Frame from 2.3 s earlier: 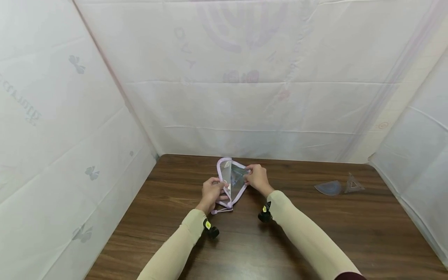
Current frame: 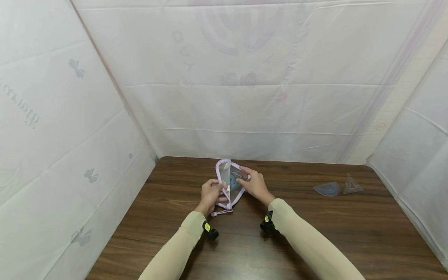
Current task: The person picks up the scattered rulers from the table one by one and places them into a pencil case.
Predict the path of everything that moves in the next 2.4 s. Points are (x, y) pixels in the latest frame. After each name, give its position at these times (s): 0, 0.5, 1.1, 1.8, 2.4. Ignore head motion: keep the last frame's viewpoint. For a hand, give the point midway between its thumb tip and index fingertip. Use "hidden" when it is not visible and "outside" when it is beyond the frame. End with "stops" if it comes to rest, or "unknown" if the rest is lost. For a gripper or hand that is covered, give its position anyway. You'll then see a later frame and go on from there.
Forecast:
right hand: (233, 174) (239, 169) (255, 170) (280, 170) (304, 170)

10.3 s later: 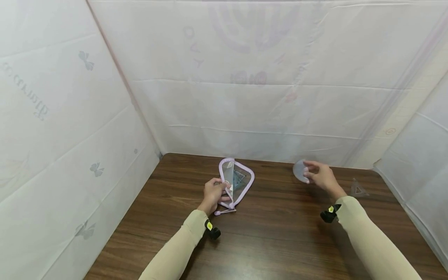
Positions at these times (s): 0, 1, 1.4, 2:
translucent blue protractor: (302, 170) (284, 169) (276, 167) (264, 165)
right hand: (299, 169) (281, 166) (273, 166) (260, 164)

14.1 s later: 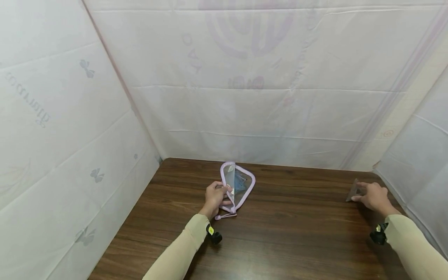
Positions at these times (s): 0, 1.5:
clear grey set square: (356, 191) (349, 184)

